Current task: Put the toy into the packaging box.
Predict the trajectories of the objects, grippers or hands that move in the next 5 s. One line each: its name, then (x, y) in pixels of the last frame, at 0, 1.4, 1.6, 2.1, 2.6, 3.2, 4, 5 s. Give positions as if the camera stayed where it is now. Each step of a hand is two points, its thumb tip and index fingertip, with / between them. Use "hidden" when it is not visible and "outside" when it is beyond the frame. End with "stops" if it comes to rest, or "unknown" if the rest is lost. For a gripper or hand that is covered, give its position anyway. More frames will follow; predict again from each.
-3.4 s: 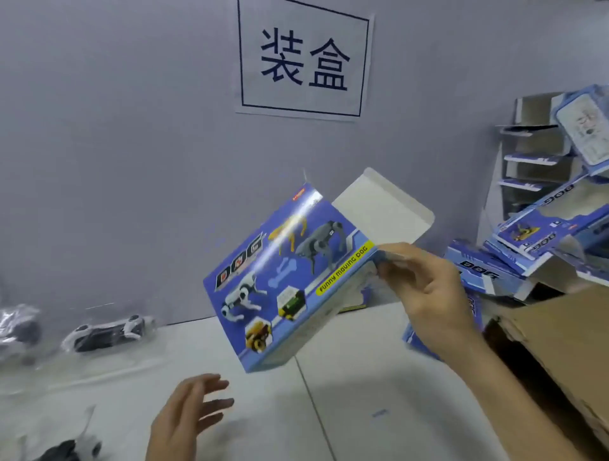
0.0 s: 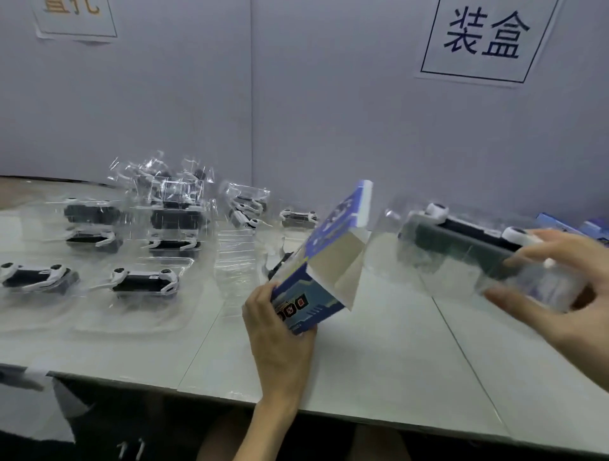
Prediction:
blue DOG toy box: (319, 266) (302, 271) (306, 273) (310, 274) (312, 275) (338, 289) (378, 301) (363, 320)
robot dog toy in clear plastic tray: (471, 252) (429, 331) (429, 333) (404, 322) (455, 291) (439, 303) (445, 309) (361, 286)
left hand: (316, 317)/(276, 281) (296, 322)/(268, 283) (296, 324)/(272, 284) (299, 326)/(272, 282) (304, 323)/(275, 282) (316, 331)/(297, 283) (345, 350)/(329, 294) (368, 349)/(329, 301)
right hand: (469, 306)/(482, 269) (486, 321)/(476, 289) (395, 343)/(391, 317) (407, 376)/(434, 344) (486, 321)/(496, 290) (481, 343)/(466, 291) (546, 278)/(520, 252) (399, 264)/(382, 248)

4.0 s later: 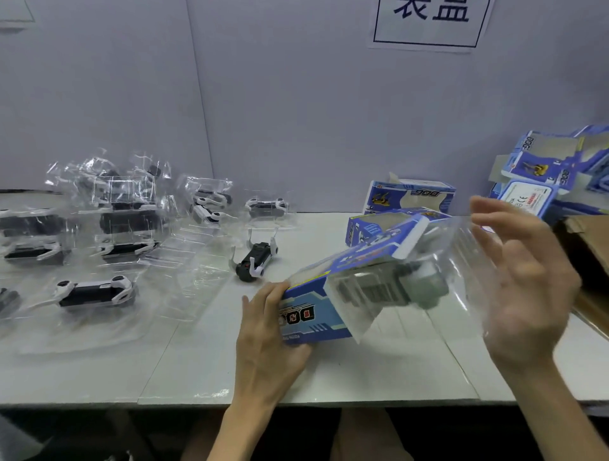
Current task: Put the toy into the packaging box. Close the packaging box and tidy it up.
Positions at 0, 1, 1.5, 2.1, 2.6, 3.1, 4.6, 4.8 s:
blue DOG toy box: (343, 283) (326, 305) (339, 310) stops
robot dog toy in clear plastic tray: (404, 283) (324, 270) (325, 265) (320, 266) (327, 261) (335, 257) hidden hidden
left hand: (314, 336)/(291, 282) (333, 334)/(292, 290) (331, 330)/(298, 284) (331, 334)/(296, 282) (338, 288)/(301, 232) (337, 288)/(319, 238) (386, 291)/(372, 240) (375, 287)/(369, 248)
right hand: (495, 241)/(469, 217) (353, 243)/(336, 229) (311, 227)/(324, 246) (313, 261)/(327, 272) (316, 252)/(328, 260) (343, 212)/(355, 219) (378, 223)/(359, 211) (374, 215)/(356, 226)

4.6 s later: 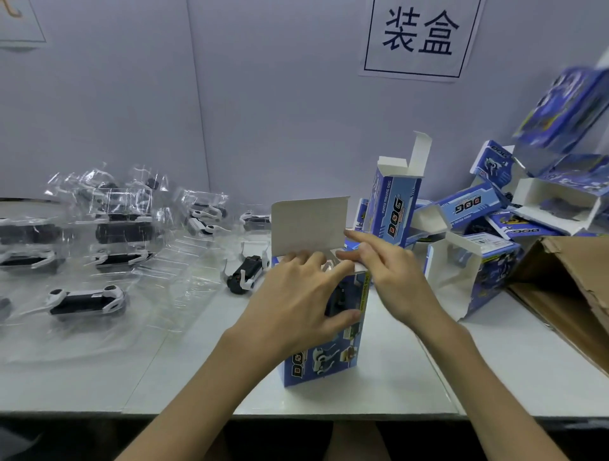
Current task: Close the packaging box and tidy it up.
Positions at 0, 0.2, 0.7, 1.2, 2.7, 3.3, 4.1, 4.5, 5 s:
blue DOG toy box: (324, 318) (321, 318) (316, 316) (315, 316) (312, 316) (315, 312) (314, 310) (305, 312) (305, 310)
left hand: (365, 304)/(354, 256) (356, 300)/(351, 263) (324, 295)/(347, 265) (318, 305)/(337, 274) (289, 322)/(301, 318) (310, 319)/(320, 296) (301, 293)/(313, 271) (296, 289)/(306, 278) (317, 289)/(324, 282)
right hand: (361, 239)/(343, 227) (358, 232)/(341, 242) (301, 189)/(297, 211) (296, 254)/(278, 246) (304, 281)/(272, 261) (346, 270)/(344, 268) (356, 270)/(349, 257) (346, 278)/(338, 271) (345, 266)/(335, 261)

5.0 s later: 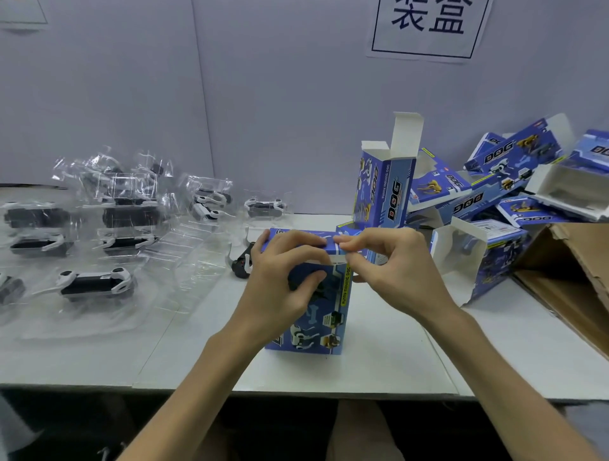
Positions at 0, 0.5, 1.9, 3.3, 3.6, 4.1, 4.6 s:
blue DOG toy box: (308, 292) (303, 292) (288, 285) (287, 295) stops
left hand: (320, 272)/(327, 264) (315, 272)/(322, 266) (334, 286)/(256, 218) (285, 271)/(290, 242) (279, 259)/(290, 247) (272, 259)/(284, 248) (249, 277)/(277, 264)
right hand: (348, 249)/(339, 243) (338, 255)/(333, 254) (315, 241)/(304, 241) (303, 260)/(310, 246) (300, 261)/(310, 250) (298, 258)/(311, 252) (306, 265)/(283, 254)

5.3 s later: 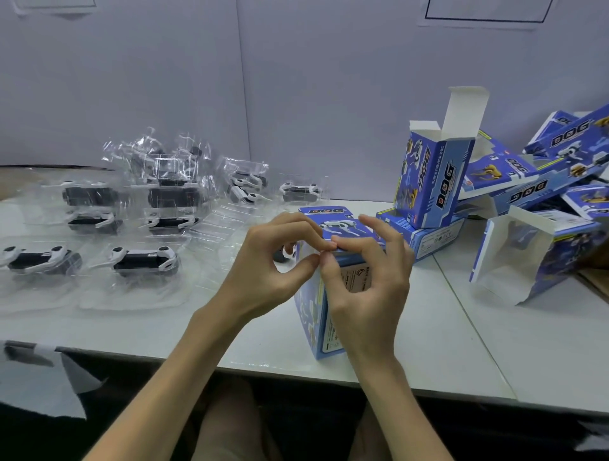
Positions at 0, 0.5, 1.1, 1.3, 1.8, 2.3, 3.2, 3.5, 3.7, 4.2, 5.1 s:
blue DOG toy box: (333, 280) (330, 279) (334, 282) (335, 281) (335, 282) (335, 284) (336, 288) (337, 289) (336, 293) (367, 312) outside
left hand: (316, 253)/(328, 247) (331, 270)/(327, 233) (339, 265)/(329, 248) (342, 263)/(331, 248) (351, 273)/(340, 232) (307, 242)/(300, 217) (302, 250)/(304, 243) (304, 247)/(300, 252) (312, 263)/(301, 264) (373, 382)/(360, 380) (359, 361)/(360, 369)
right hand: (329, 251)/(334, 242) (320, 262)/(323, 248) (326, 253)/(335, 248) (333, 255)/(335, 248) (335, 254)/(343, 257) (374, 252)/(372, 241) (381, 263)/(378, 243) (381, 261)/(375, 249) (380, 252)/(378, 259) (428, 276)/(395, 298) (531, 259)/(589, 243)

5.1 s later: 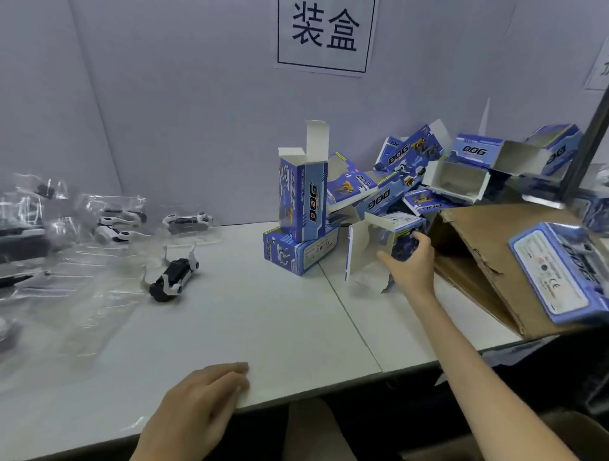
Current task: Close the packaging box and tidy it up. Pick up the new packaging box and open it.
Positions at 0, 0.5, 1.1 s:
blue DOG toy box: (388, 247) (349, 246) (173, 269)
left hand: (239, 383)/(248, 391) (253, 386)/(244, 346) (187, 329)/(131, 298)
right hand: (379, 252)/(412, 233) (361, 202)/(360, 209) (264, 225)/(255, 223)

